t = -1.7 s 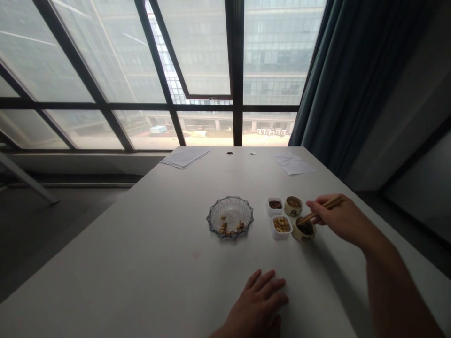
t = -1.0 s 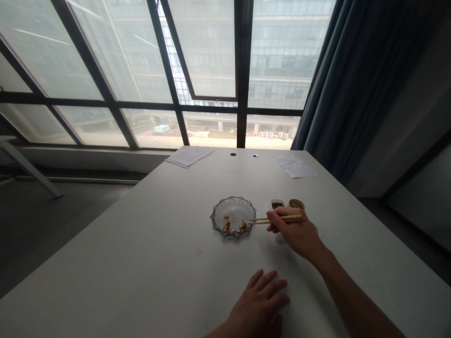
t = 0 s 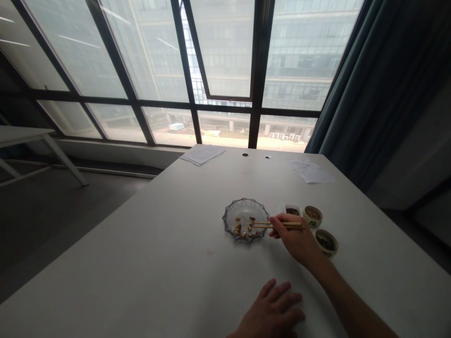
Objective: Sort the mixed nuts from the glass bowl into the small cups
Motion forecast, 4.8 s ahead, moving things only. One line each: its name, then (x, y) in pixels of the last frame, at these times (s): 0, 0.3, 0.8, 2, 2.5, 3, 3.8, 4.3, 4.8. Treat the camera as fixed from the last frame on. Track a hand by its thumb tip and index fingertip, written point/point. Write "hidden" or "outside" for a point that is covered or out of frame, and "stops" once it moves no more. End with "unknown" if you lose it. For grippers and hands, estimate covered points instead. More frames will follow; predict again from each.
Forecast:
pair of wooden chopsticks: (278, 225) (275, 226) (276, 228) (326, 222) (365, 232) (313, 219) (263, 226) (271, 224) (276, 217)
small dark seed: hidden hidden (251, 227) (276, 210) hidden hidden hidden hidden hidden
right hand: (269, 217)/(269, 228) (266, 218)/(266, 230) (267, 220)/(267, 232) (314, 207)/(310, 215) (343, 220)/(345, 229) (304, 206)/(298, 217) (254, 221)/(254, 230) (260, 216)/(262, 231) (268, 205)/(270, 219)

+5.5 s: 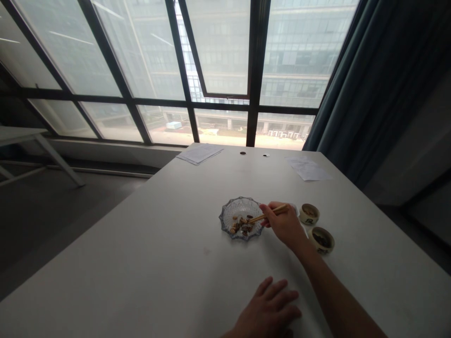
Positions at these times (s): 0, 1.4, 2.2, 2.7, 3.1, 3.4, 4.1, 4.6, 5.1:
pair of wooden chopsticks: (268, 214) (266, 217) (264, 217) (324, 232) (384, 248) (399, 255) (390, 263) (280, 231) (269, 220)

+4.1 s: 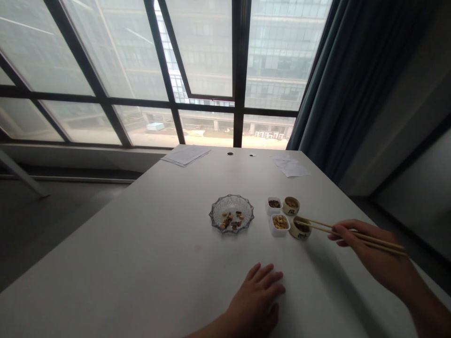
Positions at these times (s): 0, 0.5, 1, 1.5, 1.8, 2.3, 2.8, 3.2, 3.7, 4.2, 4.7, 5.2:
pair of wooden chopsticks: (349, 236) (265, 221) (255, 213) (257, 213) (253, 217) (253, 217) (262, 211) (332, 206) (321, 202) (254, 220) (253, 219) (249, 220)
right hand: (335, 227)/(333, 228) (257, 212)/(257, 224) (245, 205)/(249, 219) (249, 207)/(252, 220) (243, 212)/(248, 226) (245, 210)/(249, 227) (255, 200)/(255, 214) (315, 194)/(317, 205) (306, 194)/(309, 201) (247, 215)/(249, 227) (244, 213)/(244, 224) (242, 214)/(242, 226)

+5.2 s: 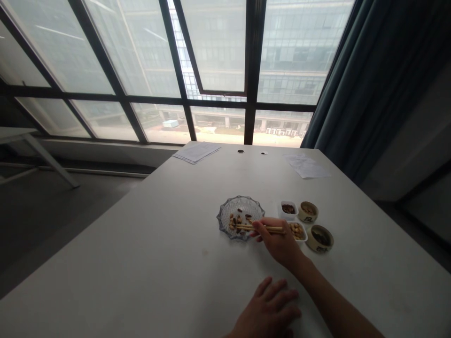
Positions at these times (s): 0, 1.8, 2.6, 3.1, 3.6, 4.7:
pair of wooden chopsticks: (261, 228) hidden (259, 231) (362, 203) (351, 199) (257, 230)
small pale nut: hidden hidden (234, 227) (296, 186) hidden hidden

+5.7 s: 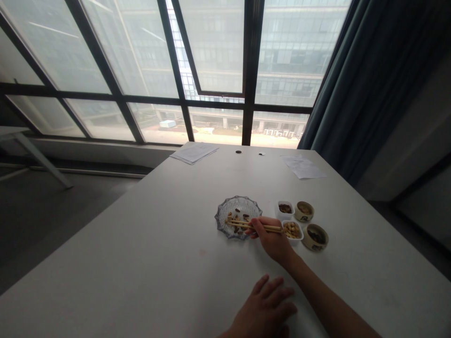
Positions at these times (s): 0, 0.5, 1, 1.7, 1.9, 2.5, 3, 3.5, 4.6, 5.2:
pair of wooden chopsticks: (256, 226) (255, 227) (270, 215) (351, 203) (343, 202) (395, 246) (374, 255) (374, 257) (368, 239) (321, 210)
small pale nut: hidden (228, 221) (235, 208) hidden hidden hidden hidden hidden hidden hidden
left hand: (292, 330)/(294, 312) (291, 330)/(294, 312) (291, 329)/(293, 312) (290, 330)/(293, 314) (290, 330)/(294, 313) (285, 330)/(296, 314) stops
right hand: (252, 217)/(247, 228) (249, 220)/(244, 228) (266, 206)/(260, 213) (336, 189)/(333, 196) (330, 188)/(326, 194) (395, 235)/(384, 236) (377, 251)/(368, 251) (377, 250)/(366, 250) (374, 236)/(364, 236) (325, 203)/(315, 208)

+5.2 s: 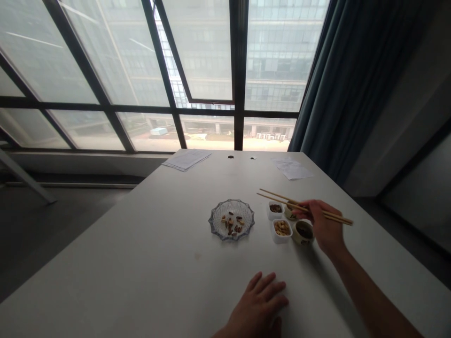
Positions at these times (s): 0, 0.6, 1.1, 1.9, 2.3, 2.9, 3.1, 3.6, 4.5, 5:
pair of wooden chopsticks: (304, 207) (260, 217) (317, 198) (271, 209) (256, 220) (258, 220) (264, 216) (263, 220) (329, 197) (301, 199)
small reddish-brown nut: hidden (238, 222) (280, 196) hidden hidden hidden hidden hidden hidden hidden
small brown nut: hidden hidden hidden hidden hidden hidden hidden (243, 223) (295, 197) hidden
right hand: (307, 200)/(300, 206) (254, 209)/(254, 220) (306, 185)/(305, 194) (267, 202)/(266, 211) (251, 212)/(251, 221) (252, 211)/(252, 223) (257, 208)/(256, 218) (255, 213)/(256, 224) (315, 186)/(316, 193) (292, 189)/(289, 196)

